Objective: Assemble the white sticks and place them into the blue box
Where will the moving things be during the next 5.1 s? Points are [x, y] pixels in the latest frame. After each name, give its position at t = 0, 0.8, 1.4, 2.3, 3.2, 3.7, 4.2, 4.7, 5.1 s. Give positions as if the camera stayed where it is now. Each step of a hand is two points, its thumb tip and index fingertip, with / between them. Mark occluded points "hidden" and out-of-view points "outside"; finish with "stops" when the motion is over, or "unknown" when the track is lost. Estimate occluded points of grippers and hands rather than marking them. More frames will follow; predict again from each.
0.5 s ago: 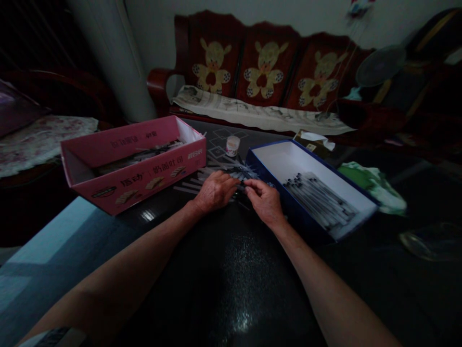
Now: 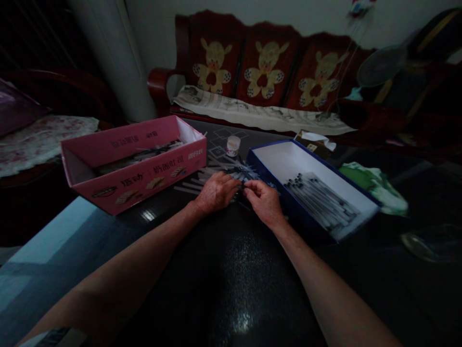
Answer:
white pen-like stick: hidden hidden hidden hidden hidden [239, 165] [218, 178] [227, 172] [229, 171]
left hand: [238, 188]/[239, 185] [240, 188]/[241, 188] [242, 190]/[242, 189] [242, 192]/[243, 190] [243, 191]/[244, 190] [233, 174]/[233, 176] [223, 165]/[226, 159] [233, 170]/[237, 166] [233, 171]/[238, 167]
right hand: [245, 190]/[243, 185] [246, 187]/[243, 190] [247, 187]/[246, 197] [248, 187]/[248, 198] [248, 186]/[248, 199] [256, 178]/[250, 186] [239, 192]/[233, 193] [249, 183]/[245, 176] [249, 182]/[244, 180]

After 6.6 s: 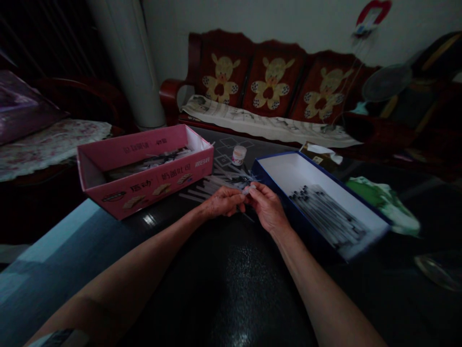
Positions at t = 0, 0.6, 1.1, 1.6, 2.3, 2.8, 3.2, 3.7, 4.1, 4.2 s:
white pen-like stick: [243, 194] [245, 194] [245, 193] [254, 188] [245, 191] [296, 175] [321, 205] hidden hidden hidden
small translucent pen cap: [248, 190] [249, 191] [249, 191] [266, 182] hidden hidden hidden hidden hidden hidden
left hand: [248, 196]/[247, 206] [249, 196]/[241, 210] [247, 198]/[242, 210] [247, 195]/[247, 198] [249, 195]/[246, 190] [238, 180]/[243, 184] [236, 178]/[238, 180] [224, 171]/[224, 173] stops
right hand: [250, 189]/[252, 185] [250, 188]/[252, 186] [249, 189]/[252, 186] [270, 179]/[274, 175] [252, 195]/[245, 180] [296, 180]/[293, 177] [327, 211]/[324, 204] [291, 197]/[287, 197] [235, 214]/[233, 211] [235, 214]/[233, 211]

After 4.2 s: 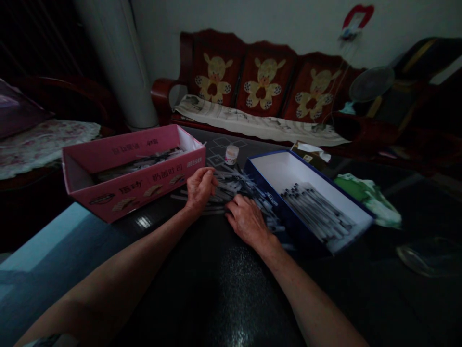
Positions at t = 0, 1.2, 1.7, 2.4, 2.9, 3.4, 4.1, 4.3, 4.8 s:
white pen-like stick: [214, 211] [218, 189] hidden hidden hidden hidden hidden hidden hidden
left hand: [212, 171]/[214, 171] [221, 170]/[219, 169] [225, 183]/[226, 179] [224, 187]/[227, 181] [226, 188]/[228, 184] [232, 198]/[239, 190] [227, 192]/[236, 184] [227, 192]/[236, 184] [229, 191]/[233, 182]
right hand: [228, 213]/[226, 211] [236, 200]/[234, 203] [240, 208]/[241, 210] [254, 193]/[250, 194] [255, 193]/[250, 194] [249, 193]/[242, 187] [247, 210]/[238, 209] [245, 212]/[240, 211] [250, 222]/[243, 223]

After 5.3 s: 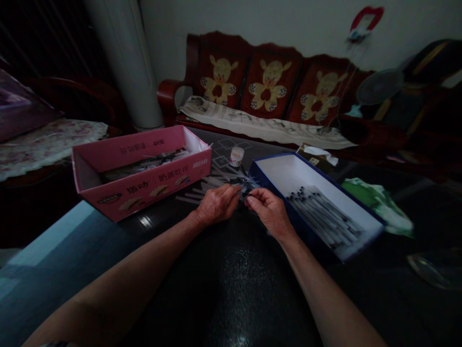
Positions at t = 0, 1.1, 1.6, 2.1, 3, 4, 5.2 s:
left hand: [239, 196]/[241, 190] [241, 200]/[243, 195] [241, 200]/[242, 198] [242, 199]/[242, 197] [237, 195]/[242, 189] [238, 197]/[240, 191] [239, 200]/[242, 199]
right hand: [248, 198]/[249, 196] [246, 198]/[245, 192] [246, 198]/[242, 193] [247, 198]/[243, 196] [252, 216]/[245, 215] [248, 198]/[247, 195] [245, 200]/[242, 196]

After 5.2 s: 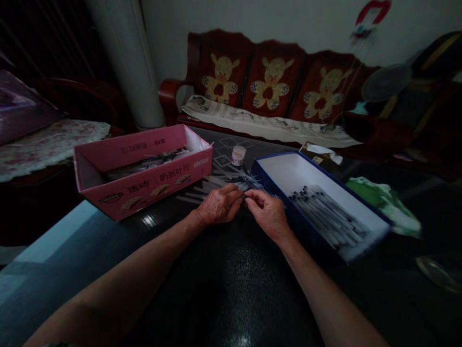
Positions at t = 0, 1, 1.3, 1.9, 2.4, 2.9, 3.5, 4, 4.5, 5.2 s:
white pen-like stick: hidden hidden hidden [248, 180] [232, 183] [231, 185] [239, 189] [248, 194] stops
small translucent pen cap: hidden hidden hidden hidden hidden hidden [261, 186] [258, 189] [253, 194] [253, 194]
left hand: [241, 200]/[243, 199] [243, 203]/[245, 202] [243, 203]/[242, 205] [243, 194]/[241, 190] [237, 182]/[238, 184] [230, 189]/[238, 187] [244, 191]/[250, 188] [247, 200]/[254, 194] [248, 202]/[253, 204] [248, 203]/[251, 210]
right hand: [246, 200]/[243, 195] [253, 192]/[251, 207] [249, 196]/[249, 208] [261, 186]/[258, 195] [233, 203]/[225, 212] [261, 198]/[258, 197] [259, 194]/[256, 184] [262, 188]/[264, 184] [257, 189]/[256, 186] [256, 189]/[256, 187]

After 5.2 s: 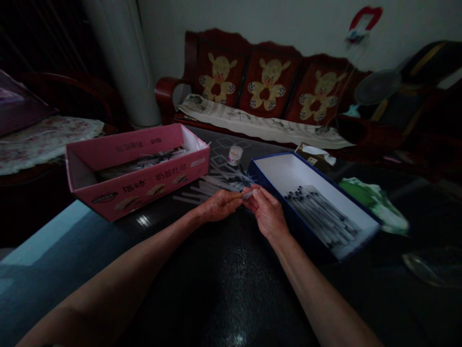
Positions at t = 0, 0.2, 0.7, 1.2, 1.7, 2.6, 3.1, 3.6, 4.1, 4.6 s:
white pen-like stick: [245, 196] [244, 196] [245, 196] [246, 195] [248, 192] [301, 169] [321, 228] hidden hidden hidden
white pen-like stick: hidden hidden hidden hidden hidden hidden hidden [220, 208] [220, 208] [240, 179]
left hand: [244, 202]/[248, 210] [243, 203]/[249, 208] [241, 203]/[249, 196] [237, 204]/[244, 192] [242, 199]/[241, 208] [234, 183]/[245, 192] [234, 186]/[241, 188] [225, 173]/[226, 174] [219, 169]/[220, 168] [220, 170]/[222, 170]
right hand: [253, 188]/[252, 186] [252, 190]/[252, 188] [253, 190]/[253, 188] [253, 190]/[252, 187] [251, 197]/[252, 180] [306, 190]/[305, 186] [327, 232]/[320, 229] [296, 208]/[291, 209] [229, 210]/[227, 208] [244, 197]/[243, 197]

